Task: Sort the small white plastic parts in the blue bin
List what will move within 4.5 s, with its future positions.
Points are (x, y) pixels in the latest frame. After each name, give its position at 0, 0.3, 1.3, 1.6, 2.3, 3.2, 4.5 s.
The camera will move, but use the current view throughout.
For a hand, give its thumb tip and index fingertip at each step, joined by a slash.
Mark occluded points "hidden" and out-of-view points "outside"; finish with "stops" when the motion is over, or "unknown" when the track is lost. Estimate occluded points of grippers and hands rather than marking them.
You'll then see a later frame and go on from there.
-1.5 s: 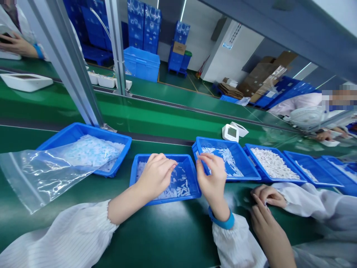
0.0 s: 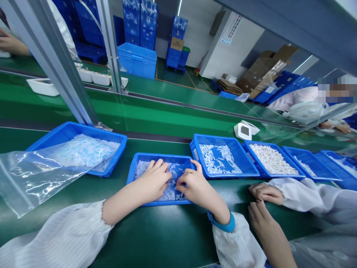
small white plastic part: hidden hidden (180, 166) (180, 168) (176, 173) (175, 176) (178, 174)
left hand: (166, 181)/(169, 182) (166, 180)/(168, 182) (170, 173)/(172, 177) (173, 169)/(176, 164) (172, 172)/(174, 175) (170, 174)/(175, 180) (175, 171)/(176, 179)
right hand: (178, 184)/(177, 188) (180, 183)/(177, 188) (183, 166)/(181, 164) (181, 167)/(180, 166) (176, 172)/(178, 169) (182, 181)/(180, 194) (182, 178)/(182, 192)

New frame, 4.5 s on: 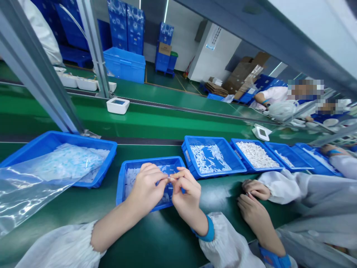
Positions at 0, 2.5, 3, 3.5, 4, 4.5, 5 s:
small white plastic part: (169, 178) (168, 187) (171, 179) (176, 178) (173, 179) stops
right hand: (174, 181)/(174, 195) (171, 188)/(184, 200) (170, 179)/(184, 186) (174, 179)/(188, 186) stops

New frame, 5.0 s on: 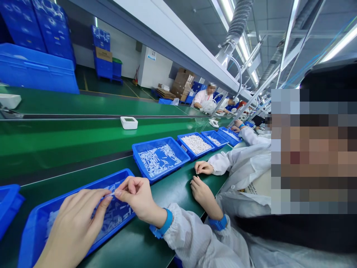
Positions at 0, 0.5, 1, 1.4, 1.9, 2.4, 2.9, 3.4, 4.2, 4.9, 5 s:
small white plastic part: (113, 194) (111, 193) (110, 194) (109, 194) (109, 197) (107, 200) (110, 193) (107, 192) (107, 201) (107, 199) (108, 197)
left hand: (110, 203)/(109, 196) (110, 200)/(108, 196) (108, 200)/(108, 196) (107, 196)/(108, 196) (102, 197)/(107, 204) (100, 201)/(107, 210) (104, 194)/(110, 196) (104, 193)/(107, 195) (97, 200)/(105, 209) (99, 197)/(105, 207) (101, 196)/(106, 206)
right hand: (112, 194)/(135, 195) (109, 197)/(132, 195) (108, 198)/(130, 195) (110, 194)/(125, 194) (109, 196)/(129, 196) (107, 198)/(129, 201) (112, 192)/(130, 196) (112, 190)/(125, 191) (109, 198)/(129, 206) stops

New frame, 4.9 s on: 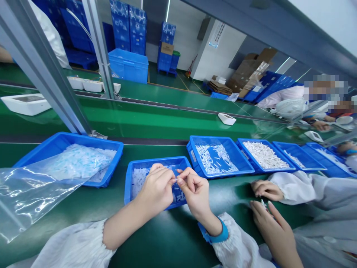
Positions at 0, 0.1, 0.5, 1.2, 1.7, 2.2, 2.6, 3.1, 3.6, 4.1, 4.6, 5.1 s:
small white plastic part: (176, 179) (177, 178) (178, 176) (177, 175) (176, 176) (177, 176) (177, 176) (198, 163) hidden hidden hidden hidden
left hand: (172, 175)/(174, 186) (172, 175)/(174, 185) (174, 174)/(175, 179) (174, 174)/(175, 178) (175, 177)/(176, 183) (175, 177)/(177, 180) (174, 176)/(176, 181) (176, 177)/(181, 170) (167, 183)/(171, 181) (166, 187)/(170, 186) (167, 187)/(168, 190) (166, 179)/(172, 182)
right hand: (177, 179)/(192, 194) (178, 178)/(192, 193) (180, 176)/(193, 190) (180, 176)/(188, 180) (179, 177)/(187, 181) (180, 177)/(187, 181) (179, 177)/(187, 182) (205, 165)/(207, 171) (198, 165)/(194, 165) (175, 189)/(176, 189) (176, 183)/(177, 190) (177, 186)/(176, 193)

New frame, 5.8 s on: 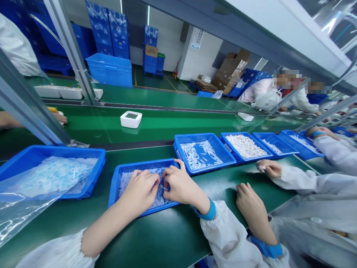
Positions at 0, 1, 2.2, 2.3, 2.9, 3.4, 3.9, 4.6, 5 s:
left hand: (155, 182)/(158, 186) (154, 184)/(156, 186) (158, 175)/(161, 178) (158, 175)/(161, 177) (160, 176)/(160, 180) (158, 176)/(159, 184) (155, 178)/(158, 188) (155, 177)/(162, 184) (156, 175)/(160, 177)
right hand: (162, 185)/(164, 193) (163, 188)/(164, 189) (162, 174)/(161, 175) (163, 174)/(162, 174) (164, 176)/(173, 185) (167, 182)/(170, 197) (167, 184)/(172, 198) (165, 181)/(172, 195) (165, 175)/(174, 183)

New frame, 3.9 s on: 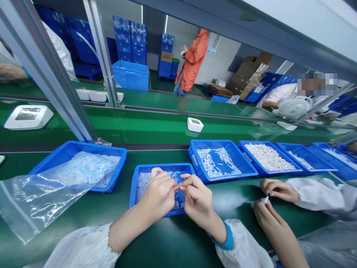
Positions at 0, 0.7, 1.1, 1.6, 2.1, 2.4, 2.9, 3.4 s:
left hand: (174, 182)/(176, 192) (175, 181)/(180, 188) (176, 179)/(179, 182) (172, 183)/(176, 190) (173, 184)/(178, 191) (172, 183)/(177, 192) (174, 181)/(178, 191) (177, 182)/(181, 187)
right hand: (185, 190)/(191, 205) (184, 186)/(191, 202) (184, 180)/(193, 189) (181, 185)/(195, 195) (180, 184)/(197, 198) (179, 185)/(196, 199) (179, 185)/(195, 195) (185, 187)/(184, 181)

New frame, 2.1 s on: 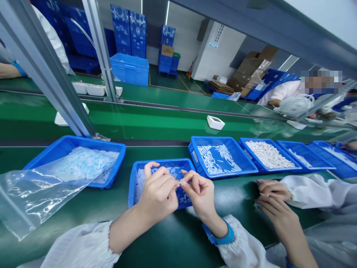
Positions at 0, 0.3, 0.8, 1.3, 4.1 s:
left hand: (173, 180)/(179, 188) (172, 179)/(177, 188) (174, 178)/(178, 187) (177, 178)/(181, 183) (240, 187)/(247, 176)
right hand: (181, 181)/(197, 195) (179, 181)/(196, 195) (180, 182)/(195, 191) (186, 184)/(184, 177) (264, 193)/(254, 198)

